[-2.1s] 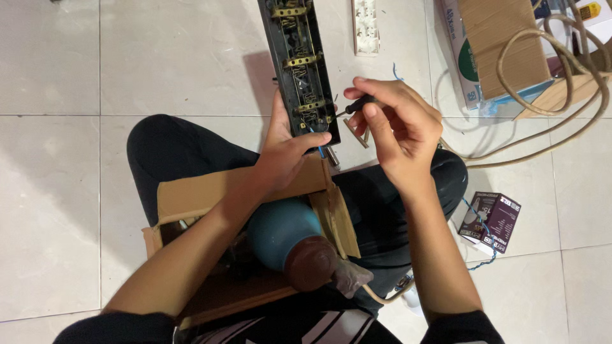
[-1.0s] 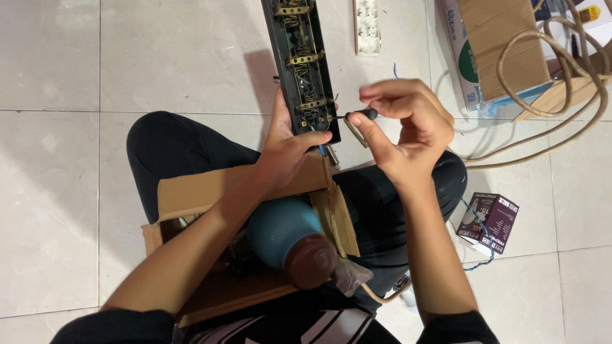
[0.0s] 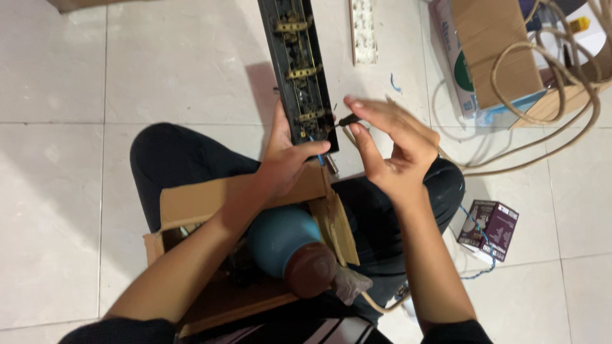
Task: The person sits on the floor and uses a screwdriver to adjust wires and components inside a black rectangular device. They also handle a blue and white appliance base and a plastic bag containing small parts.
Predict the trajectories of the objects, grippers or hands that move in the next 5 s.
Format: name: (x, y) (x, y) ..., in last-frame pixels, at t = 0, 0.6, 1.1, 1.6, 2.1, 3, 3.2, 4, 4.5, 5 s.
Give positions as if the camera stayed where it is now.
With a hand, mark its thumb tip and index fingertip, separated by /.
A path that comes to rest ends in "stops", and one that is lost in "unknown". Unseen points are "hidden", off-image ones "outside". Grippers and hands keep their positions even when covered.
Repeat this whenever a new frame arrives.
black open power strip housing: (298, 65) (305, 49) (306, 48) (308, 49) (307, 47) (303, 44) (303, 44) (298, 45) (307, 50) (304, 52)
small black-handled screwdriver: (350, 119) (363, 121) (366, 127) (371, 120) (369, 125) (369, 122) (365, 123) (347, 127) (350, 129) (344, 128)
left hand: (326, 146)/(298, 87) (333, 146)/(311, 86) (332, 145)/(308, 84) (334, 146)/(311, 84) (333, 144)/(309, 83) (331, 144)/(308, 84) (331, 145)/(307, 84) (325, 142)/(301, 82) stops
right hand: (353, 123)/(357, 107) (358, 126)/(369, 111) (353, 130)/(375, 120) (376, 124)/(376, 108) (372, 129)/(378, 115) (366, 121)/(388, 112) (365, 123)/(375, 117) (380, 146)/(368, 131) (351, 129)/(353, 145) (355, 136)/(367, 130)

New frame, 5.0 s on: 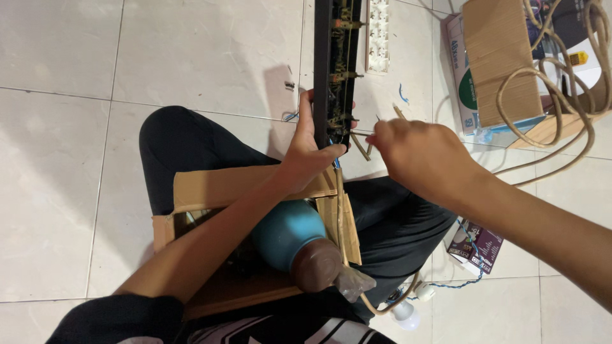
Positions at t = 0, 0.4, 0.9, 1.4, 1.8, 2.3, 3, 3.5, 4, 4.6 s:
black open power strip housing: (337, 57) (337, 61) (343, 65) (335, 66) (354, 75) (349, 75) (348, 75) (354, 82) (358, 78) (337, 71)
small black-handled screwdriver: (367, 136) (380, 142) (373, 138) (368, 142) (378, 148) (366, 150) (376, 149) (363, 149) (376, 156) (373, 174)
beige power cable with blue wire end: (340, 193) (339, 196) (340, 198) (339, 199) (342, 203) (340, 202) (340, 202) (340, 205) (341, 203) (350, 206)
left hand: (343, 149)/(325, 87) (342, 149)/(324, 88) (342, 153)/(329, 92) (342, 152)/(326, 95) (344, 157)/(342, 103) (344, 156)/(336, 104) (344, 157)/(335, 99) (343, 159)/(345, 107) (343, 159)/(345, 107) (345, 129)/(339, 93)
right hand: (377, 145)/(389, 139) (375, 149)/(383, 132) (373, 136)/(386, 148) (390, 148)/(390, 143) (381, 148)/(384, 156) (390, 160)/(385, 152) (368, 153)/(375, 162) (365, 154)/(376, 159) (367, 148)/(384, 161) (352, 173)/(364, 182)

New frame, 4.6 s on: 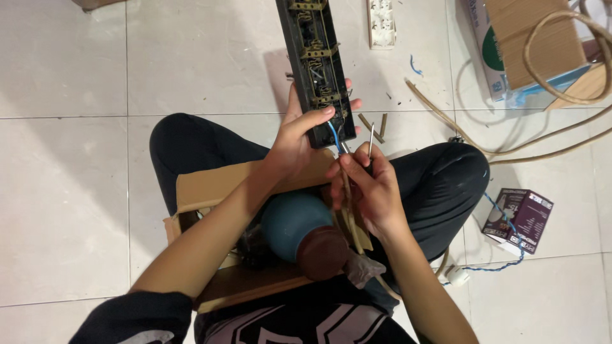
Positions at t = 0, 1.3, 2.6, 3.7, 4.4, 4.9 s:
black open power strip housing: (315, 48) (333, 65) (341, 86) (393, 94) (327, 56) (320, 52)
small black-handled screwdriver: (370, 155) (381, 146) (379, 143) (433, 143) (408, 158) (381, 110)
beige power cable with blue wire end: (348, 191) (355, 199) (352, 191) (375, 190) (363, 191) (365, 197)
left hand: (330, 110)/(324, 71) (345, 139)/(337, 82) (343, 137)/(325, 85) (376, 126)/(378, 125) (284, 29)/(339, 25) (279, 31)/(336, 32)
right hand: (346, 156)/(361, 164) (348, 150)/(367, 146) (351, 144)/(373, 141) (383, 131)/(419, 146) (368, 131)/(406, 147) (335, 123)/(379, 126)

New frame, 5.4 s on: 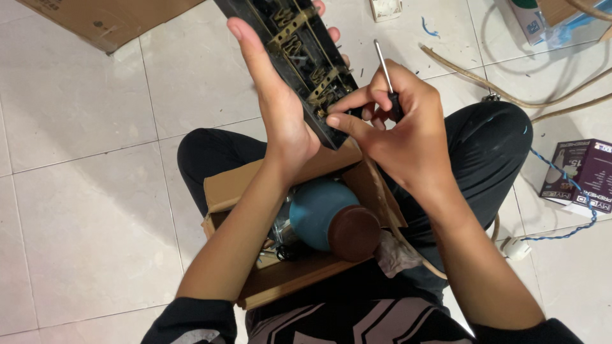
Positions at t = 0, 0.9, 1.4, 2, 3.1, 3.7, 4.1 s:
black open power strip housing: (291, 43) (287, 51) (284, 57) (282, 62) (281, 65) (277, 68) (276, 68)
small black-handled screwdriver: (392, 92) (382, 92) (376, 94) (372, 91) (378, 95) (378, 99) (379, 99)
beige power cable with blue wire end: (378, 186) (372, 184) (367, 185) stops
left hand: (229, 34)/(311, 7) (236, 58)/(301, 25) (234, 66)/(299, 34) (234, 69)/(299, 39) (234, 70)/(296, 41) (231, 79)/(291, 40) (223, 77)/(292, 44)
right hand: (332, 117)/(383, 108) (335, 122)/(377, 112) (327, 120)/(370, 111) (328, 121)/(364, 109) (333, 120)/(373, 110) (332, 116)/(375, 116) (330, 121)/(375, 118)

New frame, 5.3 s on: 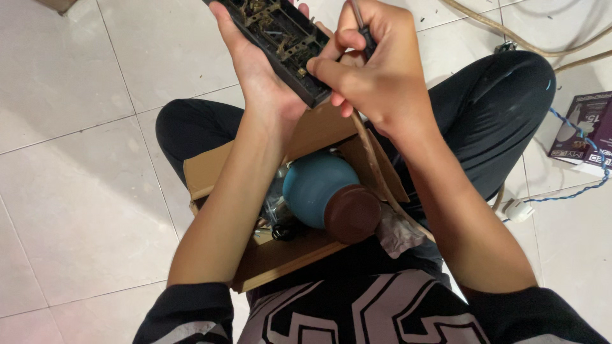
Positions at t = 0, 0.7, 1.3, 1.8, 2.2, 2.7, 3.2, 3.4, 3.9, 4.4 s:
black open power strip housing: (277, 33) (236, 24) (217, 19) (216, 22) (222, 20) (220, 23) (227, 26) (228, 23) (249, 28) (266, 38)
small black-handled screwdriver: (363, 29) outside hidden hidden hidden hidden hidden hidden hidden hidden
beige power cable with blue wire end: (369, 148) (344, 146) (313, 150) (285, 155) (298, 163) (365, 266) (361, 272) (307, 139) (312, 139) (311, 133)
left hand: (209, 10)/(279, 8) (160, 13)/outside (158, 18)/outside (157, 14)/outside (164, 19)/outside (163, 25)/outside (172, 16)/(215, 4) (180, 21)/(213, 5) (193, 19)/outside (206, 21)/(244, 12)
right hand: (312, 61)/(358, 56) outside/(368, 35) (335, 93)/(339, 75) (256, 96)/(240, 89) (267, 88)/(254, 85) (275, 80)/(264, 81) (267, 80)/(267, 78) (269, 72)/(272, 75) (271, 80)/(274, 84) (268, 82)/(265, 69)

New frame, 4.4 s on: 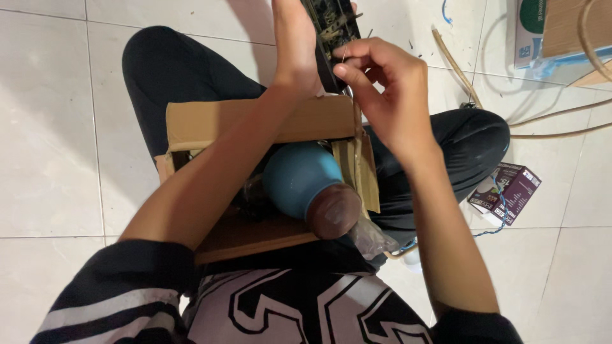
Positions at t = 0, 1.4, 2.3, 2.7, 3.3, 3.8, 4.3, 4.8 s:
beige power cable with blue wire end: (358, 132) (363, 134) (357, 132) (356, 132) (355, 143) (360, 151) (360, 149) (358, 134)
left hand: outside outside/(305, 3) outside/(304, 3) outside/(303, 2) outside/(301, 2) outside/(296, 4) outside/(294, 3) outside/(298, 8)
right hand: (338, 69)/(341, 56) (345, 64)/(348, 68) (346, 56)/(352, 65) (346, 51)/(352, 59) (344, 62)/(349, 62) (352, 78)/(349, 74) (353, 77)/(350, 71) (348, 69)/(352, 56)

